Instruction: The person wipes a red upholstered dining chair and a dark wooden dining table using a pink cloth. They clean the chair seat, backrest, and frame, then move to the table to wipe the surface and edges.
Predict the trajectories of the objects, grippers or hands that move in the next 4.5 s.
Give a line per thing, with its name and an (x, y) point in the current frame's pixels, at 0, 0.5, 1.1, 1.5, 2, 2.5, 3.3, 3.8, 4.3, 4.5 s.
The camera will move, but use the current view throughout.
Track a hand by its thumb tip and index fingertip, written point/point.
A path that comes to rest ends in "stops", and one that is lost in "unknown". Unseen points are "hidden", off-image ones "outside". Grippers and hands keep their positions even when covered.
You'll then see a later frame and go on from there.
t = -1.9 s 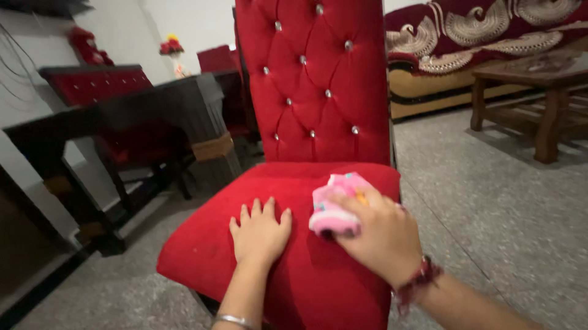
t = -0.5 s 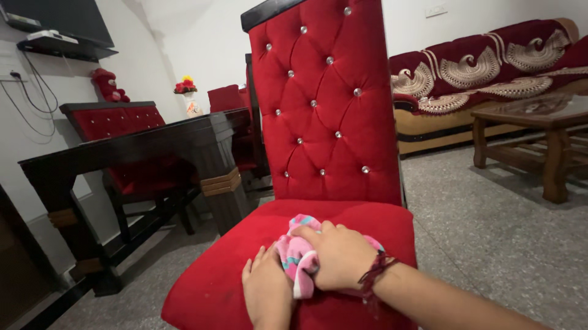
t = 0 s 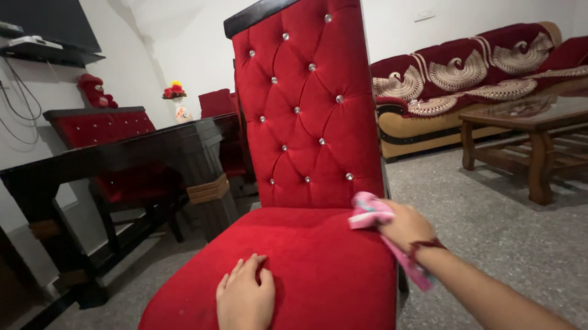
pink striped cloth: (375, 220) (338, 222) (216, 286) (243, 242) (325, 205) (350, 205) (384, 207) (312, 248) (378, 247) (452, 271)
left hand: (263, 269)/(260, 258) (257, 271)/(248, 262) (211, 297)/(181, 300) (206, 297)/(175, 298) (203, 294)/(173, 299) (195, 295)/(171, 296) (305, 275)/(285, 257) (333, 272)/(312, 264) (332, 324)/(308, 280) outside/(289, 297)
right hand: (381, 218)/(374, 205) (337, 225)/(328, 204) (224, 286)/(204, 267) (251, 233)/(240, 218) (334, 200)/(333, 187) (359, 209)/(367, 193) (383, 218)/(373, 200) (322, 261)/(322, 224) (402, 251)/(400, 238) (450, 255)/(453, 241)

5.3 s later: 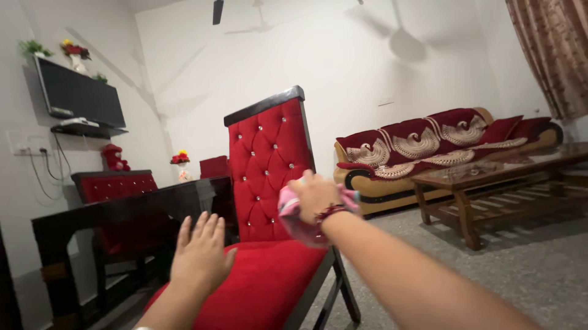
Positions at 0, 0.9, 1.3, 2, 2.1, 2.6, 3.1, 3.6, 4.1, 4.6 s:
pink striped cloth: (305, 211) (257, 251) (256, 255) (230, 235) (224, 218) (220, 172) (277, 111) (265, 98) (251, 106) (249, 106)
left hand: (233, 251)/(216, 218) (238, 260)/(233, 254) (247, 267)/(243, 256) (204, 270)/(211, 253) (197, 253)/(206, 234) (209, 216)/(195, 217) (252, 143)/(242, 151) (266, 112)/(251, 112) (251, 114)/(239, 118) (245, 130)/(231, 135)
right hand: (300, 207)/(295, 189) (247, 252)/(249, 235) (248, 263)/(248, 246) (223, 241)/(223, 235) (218, 225)/(215, 218) (213, 172)/(223, 171) (278, 103)/(287, 100) (262, 96)/(268, 97) (252, 106)/(254, 105) (249, 106)/(240, 102)

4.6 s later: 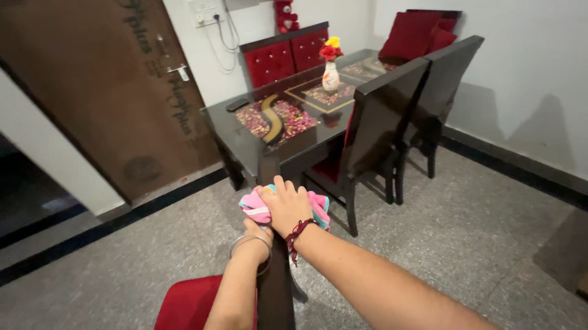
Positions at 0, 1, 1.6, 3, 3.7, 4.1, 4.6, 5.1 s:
pink striped cloth: (271, 206) (250, 222) (265, 189) (253, 209) (251, 189) (251, 256) (252, 245) (254, 198)
left hand: (270, 224)/(249, 221) (230, 270)/(211, 281) (241, 279)/(249, 304) (212, 294)/(222, 322) (203, 297)/(208, 325) (182, 324)/outside outside outside
right hand: (270, 209)/(260, 189) (257, 235)/(247, 219) (255, 197)/(252, 186) (252, 209)/(236, 186) (239, 179)/(229, 164) (240, 262)/(219, 243) (251, 245)/(230, 232) (235, 187)/(224, 179)

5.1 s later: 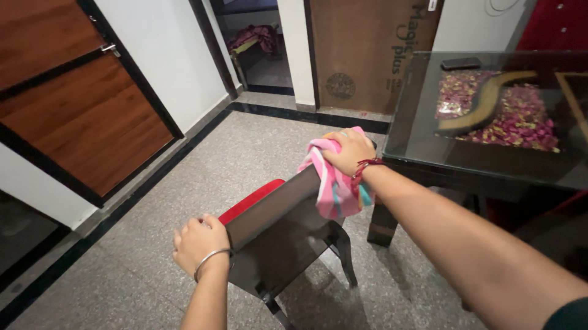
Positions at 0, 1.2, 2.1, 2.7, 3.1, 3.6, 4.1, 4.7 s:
pink striped cloth: (335, 176) (254, 227) (335, 174) (298, 199) (251, 234) (301, 196) (352, 175) (243, 244)
left hand: (206, 216)/(199, 222) (229, 212)/(211, 204) (217, 212)/(199, 203) (226, 210)/(204, 199) (222, 212)/(203, 199) (221, 214)/(215, 214) (229, 215)/(222, 214) (215, 219)/(213, 216)
right hand: (324, 154)/(325, 140) (239, 229)/(239, 205) (327, 154)/(333, 135) (286, 194)/(286, 169) (229, 237)/(227, 212) (293, 192)/(290, 166) (342, 163)/(342, 140) (233, 262)/(226, 228)

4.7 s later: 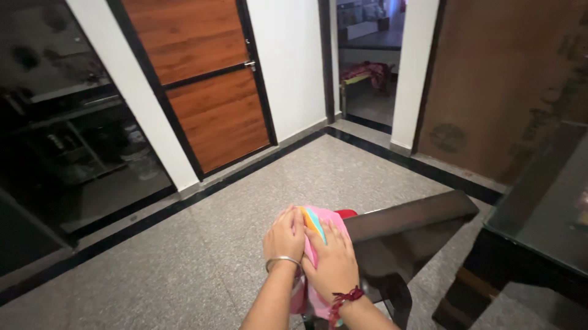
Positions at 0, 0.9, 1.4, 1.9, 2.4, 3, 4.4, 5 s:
pink striped cloth: (317, 243) (440, 231) (354, 235) (319, 225) (361, 229) (447, 232) (431, 234) (420, 232)
red upholstered dining chair: (372, 257) (372, 257) (372, 257) (372, 257) (372, 257) (372, 257) (348, 251) (338, 234)
left hand: (300, 213)/(297, 211) (300, 209)/(295, 207) (303, 209)/(301, 217) (293, 209)/(295, 218) (297, 211)/(297, 224) (297, 211)/(298, 225) (288, 206)/(292, 222) (282, 190)/(288, 203)
right hand: (304, 256)/(307, 223) (440, 219)/(450, 197) (350, 243)/(354, 213) (315, 263)/(309, 227) (373, 247)/(364, 215) (438, 227)/(436, 193) (424, 237)/(431, 200) (410, 233)/(420, 192)

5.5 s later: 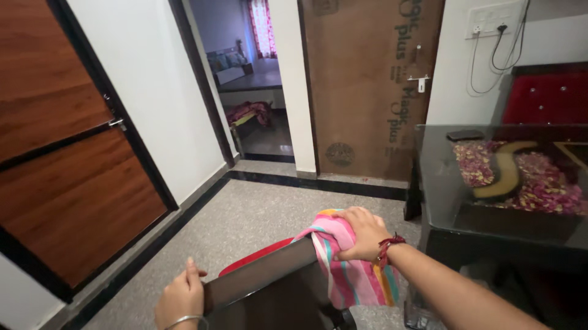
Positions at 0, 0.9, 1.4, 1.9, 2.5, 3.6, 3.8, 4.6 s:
pink striped cloth: (347, 257) (318, 250) (287, 275) (264, 263) (243, 252) (234, 197) (238, 193) (254, 182)
red upholstered dining chair: (276, 293) (126, 268) (39, 273) (57, 235) (87, 217) (159, 159) (173, 158) (229, 157)
left hand: (193, 260)/(204, 274) (176, 237)/(188, 248) (166, 216)/(174, 231) (167, 204)/(178, 220) (174, 189)/(183, 204) (209, 146)/(216, 157) (219, 153)/(221, 157) (254, 146)/(260, 136)
right hand: (338, 258)/(335, 216) (312, 253)/(318, 214) (279, 279)/(299, 240) (258, 267)/(276, 233) (239, 258)/(258, 228) (231, 204)/(246, 181) (235, 200)/(249, 177) (251, 183)/(269, 170)

